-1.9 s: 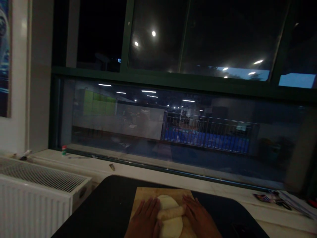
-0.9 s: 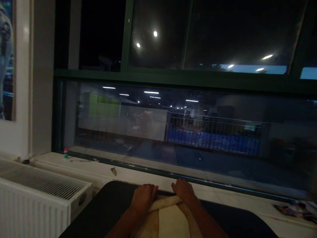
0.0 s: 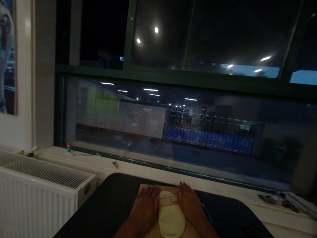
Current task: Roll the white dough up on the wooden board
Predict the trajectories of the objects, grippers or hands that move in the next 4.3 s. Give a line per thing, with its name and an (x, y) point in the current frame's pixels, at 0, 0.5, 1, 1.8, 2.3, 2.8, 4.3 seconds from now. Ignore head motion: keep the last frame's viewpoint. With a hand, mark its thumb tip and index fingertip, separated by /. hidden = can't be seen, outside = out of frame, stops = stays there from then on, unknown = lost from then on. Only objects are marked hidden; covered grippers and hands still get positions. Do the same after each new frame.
wooden rolling pin: (167, 201) (170, 213) (172, 218) (171, 230) outside (170, 220) (172, 224)
left hand: (160, 198)/(161, 189) (160, 224)/(164, 204) (160, 199)/(163, 189) (157, 210)/(159, 200) (156, 232)/(160, 210) (160, 201)/(160, 193) (162, 225)/(163, 205)
right hand: (179, 191)/(177, 186) (185, 213)/(183, 203) (186, 195)/(183, 192) (189, 222)/(185, 213) outside/(184, 225) (183, 203)/(181, 199) (189, 217)/(185, 210)

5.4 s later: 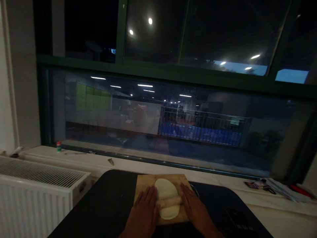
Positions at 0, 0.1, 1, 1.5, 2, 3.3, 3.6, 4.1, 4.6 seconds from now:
wooden rolling pin: (168, 202) (169, 205) (170, 204) (169, 195) (171, 207) (169, 194) (171, 203) (169, 195) (165, 190)
left hand: (160, 207)/(160, 191) (159, 212)/(160, 194) (160, 196)/(163, 193) (158, 187)/(159, 182) (163, 211)/(164, 194) (160, 185)/(161, 181) (164, 205)/(165, 191) (163, 194)/(162, 185) (158, 183)/(158, 178)
right hand: (182, 194)/(179, 187) (183, 198)/(180, 190) (181, 192)/(182, 202) (180, 185)/(177, 185) (184, 206)/(182, 193) (179, 185)/(176, 180) (182, 198)/(181, 187) (178, 181)/(174, 180) (172, 173)/(169, 176)

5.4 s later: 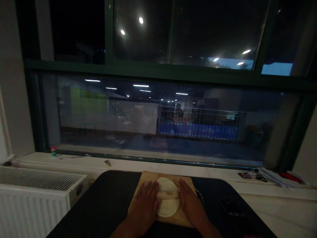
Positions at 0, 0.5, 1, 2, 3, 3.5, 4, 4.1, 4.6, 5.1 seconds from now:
wooden rolling pin: (166, 195) (167, 204) (166, 196) (166, 189) (166, 205) (166, 193) (166, 183) (164, 181) (164, 181) (164, 187)
left hand: (160, 200)/(160, 186) (157, 217)/(161, 197) (161, 199)/(161, 187) (158, 184)/(159, 179) (158, 226)/(161, 200) (163, 192)/(162, 181) (160, 171)/(158, 175) (159, 168)/(157, 173) (157, 172)/(157, 173) (158, 182)/(159, 177)

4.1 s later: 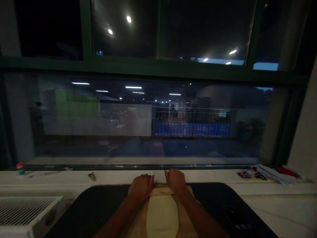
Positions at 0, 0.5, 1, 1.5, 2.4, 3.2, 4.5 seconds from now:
wooden rolling pin: (160, 191) (160, 191) (159, 199) (159, 214) (159, 196) (158, 186) (161, 208)
left hand: (153, 176)/(151, 182) (151, 181)/(151, 182) (152, 195)/(154, 187) outside/(155, 214) (154, 192)/(156, 186) unknown
right hand: (166, 171)/(170, 176) (165, 173)/(168, 176) (167, 184)/(167, 185) (170, 214)/(168, 201) (166, 179)/(168, 184) (162, 172)/(165, 177) (172, 200)/(169, 195)

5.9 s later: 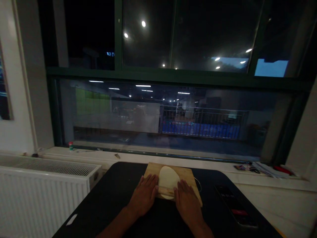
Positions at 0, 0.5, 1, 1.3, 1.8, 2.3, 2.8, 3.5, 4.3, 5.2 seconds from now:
wooden rolling pin: (165, 191) (166, 184) (166, 176) (165, 174) (166, 178) (167, 183) (167, 178) (165, 171) (166, 174) (165, 175)
left hand: (158, 188)/(159, 178) (160, 174)/(161, 170) (161, 163)/(161, 165) (161, 159)/(159, 162) (160, 168)/(160, 165) (160, 184)/(161, 173) (161, 171)/(162, 169) (159, 159)/(159, 163) (158, 166)/(158, 165) (160, 167)/(160, 167)
right hand: (176, 189)/(177, 183) (174, 173)/(174, 171) (173, 163)/(174, 165) (172, 160)/(174, 164) (176, 166)/(176, 167) (177, 182)/(177, 176) (175, 166)/(173, 168) (171, 155)/(174, 161) (176, 163)/(174, 165) (172, 166)/(172, 165)

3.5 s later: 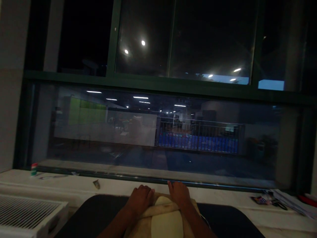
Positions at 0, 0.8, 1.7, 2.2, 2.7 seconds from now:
wooden rolling pin: (161, 209) (162, 215) (162, 218) (160, 206) (159, 200)
left hand: (154, 190)/(153, 195) (152, 202)/(152, 199) (154, 205)/(155, 202) (154, 186)/(151, 194) (153, 179)/(148, 187)
right hand: (170, 181)/(173, 189) (176, 196)/(174, 198) (171, 203)/(171, 199) (170, 182)/(173, 191) (167, 180)/(171, 184)

